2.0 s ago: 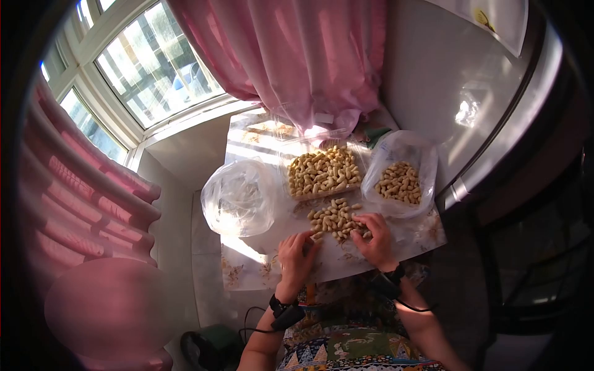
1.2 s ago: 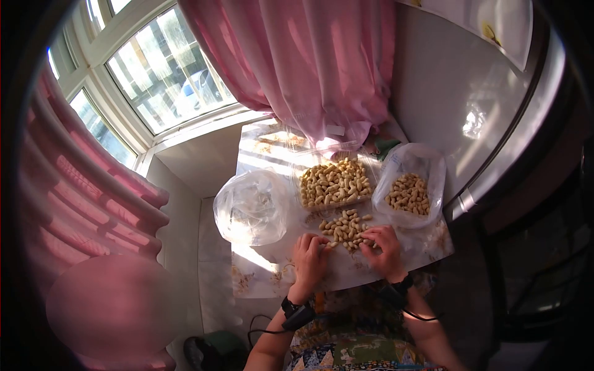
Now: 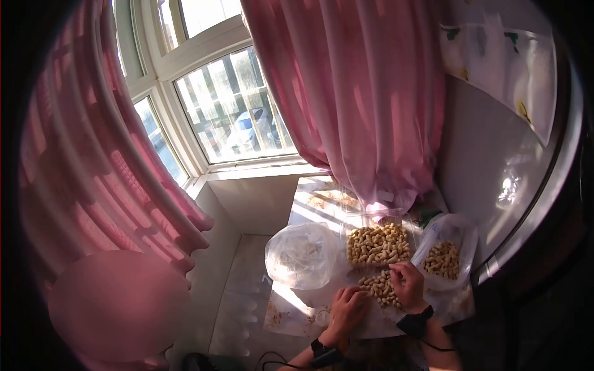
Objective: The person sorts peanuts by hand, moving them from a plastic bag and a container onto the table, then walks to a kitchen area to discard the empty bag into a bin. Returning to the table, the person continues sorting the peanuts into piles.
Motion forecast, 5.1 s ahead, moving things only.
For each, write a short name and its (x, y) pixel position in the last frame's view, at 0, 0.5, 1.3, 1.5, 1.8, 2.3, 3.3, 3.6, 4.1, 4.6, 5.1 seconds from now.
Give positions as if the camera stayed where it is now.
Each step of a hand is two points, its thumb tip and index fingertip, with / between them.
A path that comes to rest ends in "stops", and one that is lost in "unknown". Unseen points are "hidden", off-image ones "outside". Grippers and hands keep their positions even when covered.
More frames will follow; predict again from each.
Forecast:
left hand: (367, 302)/(366, 293) (365, 303)/(367, 294) (369, 301)/(372, 284) (369, 303)/(372, 285) (371, 303)/(373, 283) (370, 302)/(373, 283) (363, 299)/(369, 286) (359, 302)/(357, 292) (365, 303)/(364, 297) (371, 307)/(369, 300) (371, 304)/(372, 297)
right hand: (391, 272)/(392, 266) (379, 300)/(384, 286) (381, 299)/(386, 287) (381, 299)/(386, 287) (380, 299)/(386, 287) (381, 299)/(387, 287) (384, 297)/(388, 285) (385, 296)/(389, 285) (384, 301)/(388, 299) (379, 307)/(378, 300) (380, 302)/(382, 299)

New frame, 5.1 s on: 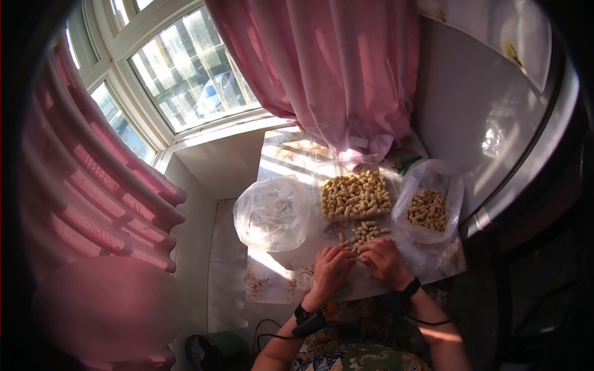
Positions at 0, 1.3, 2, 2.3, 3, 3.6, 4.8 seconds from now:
peanut in shell: (357, 257) (373, 209) hidden hidden hidden hidden hidden
left hand: (353, 262)/(353, 254) (332, 257)/(331, 244) (342, 259)/(340, 250) (347, 261)/(347, 254) stops
right hand: (363, 260)/(365, 256) (372, 212)/(376, 203) (355, 264)/(354, 255) (357, 261)/(355, 254) (357, 262)/(357, 253) (358, 263)/(357, 255) (392, 253)/(389, 251)

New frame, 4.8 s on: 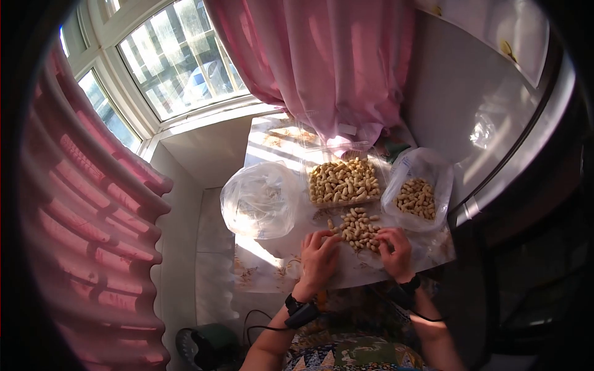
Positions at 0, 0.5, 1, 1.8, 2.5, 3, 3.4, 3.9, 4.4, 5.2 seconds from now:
peanut in shell: hidden hidden hidden hidden (370, 245) (387, 234) (427, 203) hidden hidden hidden
left hand: (336, 247)/(339, 238) (345, 253)/(345, 232) (349, 256)/(354, 234) unknown
right hand: (382, 240)/(379, 238) (385, 241)/(383, 237) (382, 244)/(380, 242) (374, 249)/(375, 246) (370, 249)/(373, 244) (385, 236)/(389, 231) (426, 206)/(428, 197) (395, 247)/(392, 239) (383, 245)/(381, 237) (357, 245)/(357, 234)

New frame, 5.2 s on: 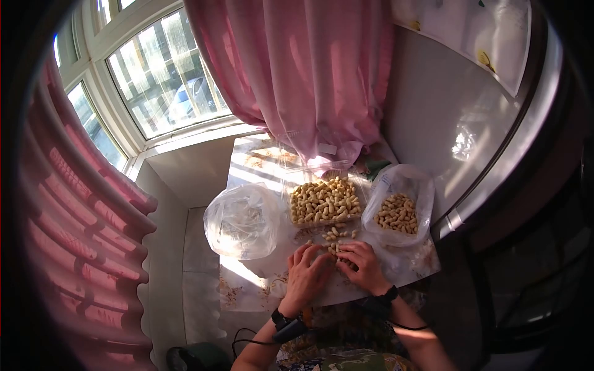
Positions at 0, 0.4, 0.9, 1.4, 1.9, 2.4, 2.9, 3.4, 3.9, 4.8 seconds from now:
peanut in shell: hidden hidden hidden (332, 237) (395, 220) hidden hidden hidden hidden hidden
peanut in shell: hidden hidden hidden hidden hidden hidden hidden (323, 269) (403, 223) hidden
left hand: (329, 269)/(330, 255) (312, 264)/(315, 255) (310, 262)/(313, 254) unknown
right hand: (340, 263)/(339, 252) (352, 252)/(353, 247) (337, 259)/(337, 241) (332, 242)/(333, 240) (387, 222)/(392, 218) (350, 254)/(350, 248) (349, 256)/(351, 248) (329, 273)/(328, 267) (398, 227)/(400, 220) (362, 255)/(362, 251)

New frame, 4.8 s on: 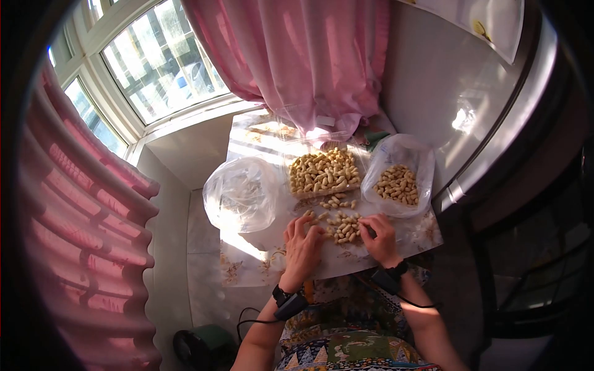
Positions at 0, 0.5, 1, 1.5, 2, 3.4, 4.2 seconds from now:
peanut in shell: hidden hidden hidden (320, 234) (323, 236) (324, 232) (391, 191)
left hand: (322, 238)/(322, 231) (319, 237)/(318, 229) (309, 234)/(307, 223) (312, 234)/(310, 225) (307, 232)/(309, 225) (319, 239)/(319, 229) (320, 236)/(317, 231)
right hand: (362, 226)/(362, 222) (325, 239)/(330, 234) (335, 234)/(339, 230) (326, 241)/(327, 231) (327, 239)/(330, 234) (329, 235)/(332, 230) (386, 197)/(391, 191)

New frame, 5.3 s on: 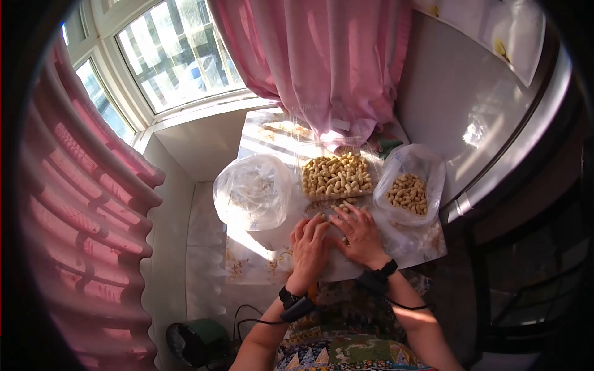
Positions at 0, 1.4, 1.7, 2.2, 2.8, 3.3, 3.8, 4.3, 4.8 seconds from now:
peanut in shell: hidden hidden hidden hidden (336, 234) (336, 235) (338, 235) (345, 232) (367, 215)
right hand: (333, 239)/(332, 215) (343, 235)/(342, 227) (333, 243)/(331, 227) (336, 243)/(331, 233) (341, 238)/(342, 234) (339, 240)/(339, 233) (340, 239)/(340, 231) (345, 236)/(346, 229) (369, 219)/(371, 212)

